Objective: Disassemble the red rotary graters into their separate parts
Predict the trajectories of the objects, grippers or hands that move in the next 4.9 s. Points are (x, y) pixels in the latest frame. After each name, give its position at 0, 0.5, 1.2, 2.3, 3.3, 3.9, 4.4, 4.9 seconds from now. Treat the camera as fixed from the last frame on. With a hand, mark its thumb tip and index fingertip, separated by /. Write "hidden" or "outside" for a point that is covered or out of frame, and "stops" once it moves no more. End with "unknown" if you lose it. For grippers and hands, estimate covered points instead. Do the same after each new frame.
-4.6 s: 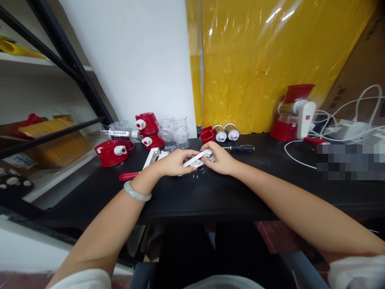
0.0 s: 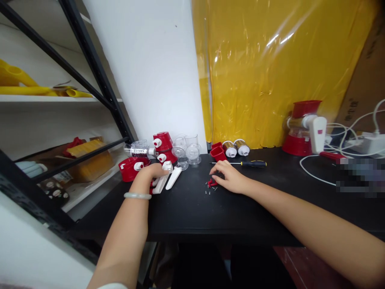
clear plastic grater housing: (192, 150) (192, 150) (192, 150) (192, 137) (212, 161) (200, 153) (200, 156) (201, 162)
black and yellow screwdriver: (251, 164) (251, 164) (251, 164) (251, 164) (251, 164) (245, 163) (248, 160) (264, 149)
right hand: (214, 177)/(212, 176) (213, 177)/(211, 177) (213, 178)/(211, 178) (220, 162)/(220, 151) (213, 174)/(217, 147) (246, 157)/(250, 159) (250, 163)/(253, 162) (263, 144)/(270, 153)

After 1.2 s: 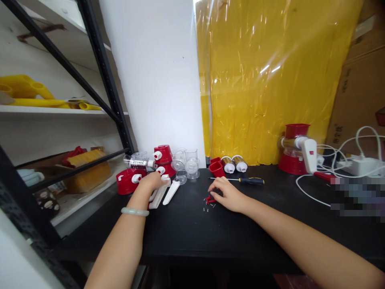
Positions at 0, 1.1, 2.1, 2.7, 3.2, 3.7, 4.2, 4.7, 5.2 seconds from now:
white crank arm with red handle: (159, 193) (162, 185) stops
clear plastic grater housing: (192, 165) (194, 152) (212, 177) (200, 168) (200, 171) (201, 177) stops
black and yellow screwdriver: (248, 181) (248, 181) (248, 181) (244, 180) (247, 177) (262, 168) (259, 169) (256, 168) (254, 167)
left hand: (169, 180)/(162, 180) (193, 142)/(191, 143) (208, 187)/(206, 164) (202, 182)/(189, 159) (199, 182)/(195, 156) (198, 185)/(196, 161) (198, 186)/(197, 163) stops
right hand: (212, 194)/(210, 194) (219, 178)/(220, 167) (212, 190)/(217, 163) (245, 174)/(249, 176) (249, 180)/(251, 180) (260, 163)/(267, 172) (259, 165)/(267, 173) (256, 166)/(260, 168) (258, 165)/(262, 163)

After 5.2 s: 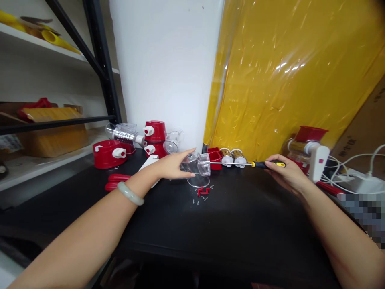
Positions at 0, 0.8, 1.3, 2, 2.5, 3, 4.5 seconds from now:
right hand: (265, 163)/(269, 161) (274, 153)/(266, 162) (270, 160)/(272, 157) (277, 152)/(268, 161) (278, 150)/(270, 160) (274, 152)/(270, 161) (275, 156)/(276, 156)

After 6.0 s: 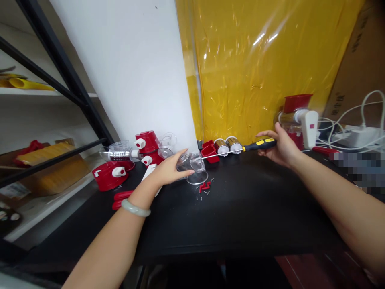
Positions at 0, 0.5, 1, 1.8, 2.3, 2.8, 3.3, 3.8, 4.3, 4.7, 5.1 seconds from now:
clear plastic grater housing: (193, 166) (193, 166) (193, 166) (194, 166) (194, 166) (194, 166) (193, 165) (194, 166) (193, 163) (194, 160) (191, 159)
left hand: (191, 173)/(188, 149) (192, 173)/(188, 149) (192, 174)/(188, 149) (193, 173)/(189, 149) (193, 173)/(189, 149) (192, 174)/(189, 149) (192, 174)/(189, 149) (193, 174)/(189, 149) (193, 173)/(189, 147) (194, 170)/(196, 140) (193, 166)/(185, 143)
right hand: (268, 127)/(261, 136) (263, 131)/(261, 139) (261, 132)/(262, 139) (262, 130)/(264, 139) (260, 131)/(264, 141) (261, 134)/(265, 136) (263, 136)/(265, 135) (261, 135)/(264, 136) (258, 139)/(263, 138) (259, 140)/(265, 139) (258, 143)/(263, 142)

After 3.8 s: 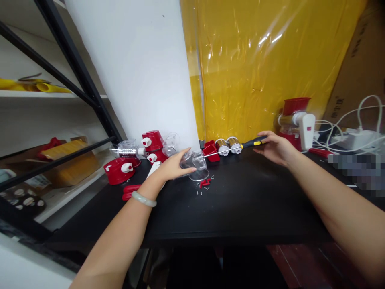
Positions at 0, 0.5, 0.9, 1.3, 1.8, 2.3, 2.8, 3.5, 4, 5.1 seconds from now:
left hand: (194, 170)/(191, 147) (195, 169)/(191, 146) (195, 167)/(198, 139) (195, 163)/(188, 142) (198, 165)/(190, 145) (213, 172)/(209, 168) (213, 178)/(208, 179) (196, 164)/(189, 146) (195, 167)/(191, 149) (196, 168)/(191, 147)
right hand: (258, 136)/(261, 136) (256, 139)/(261, 138) (257, 140)/(262, 140) (256, 143)/(260, 142) (256, 143)/(261, 142) (257, 142)/(261, 141) (257, 142)/(260, 141) (263, 136)/(266, 136) (260, 135)/(264, 136) (258, 134)/(262, 141)

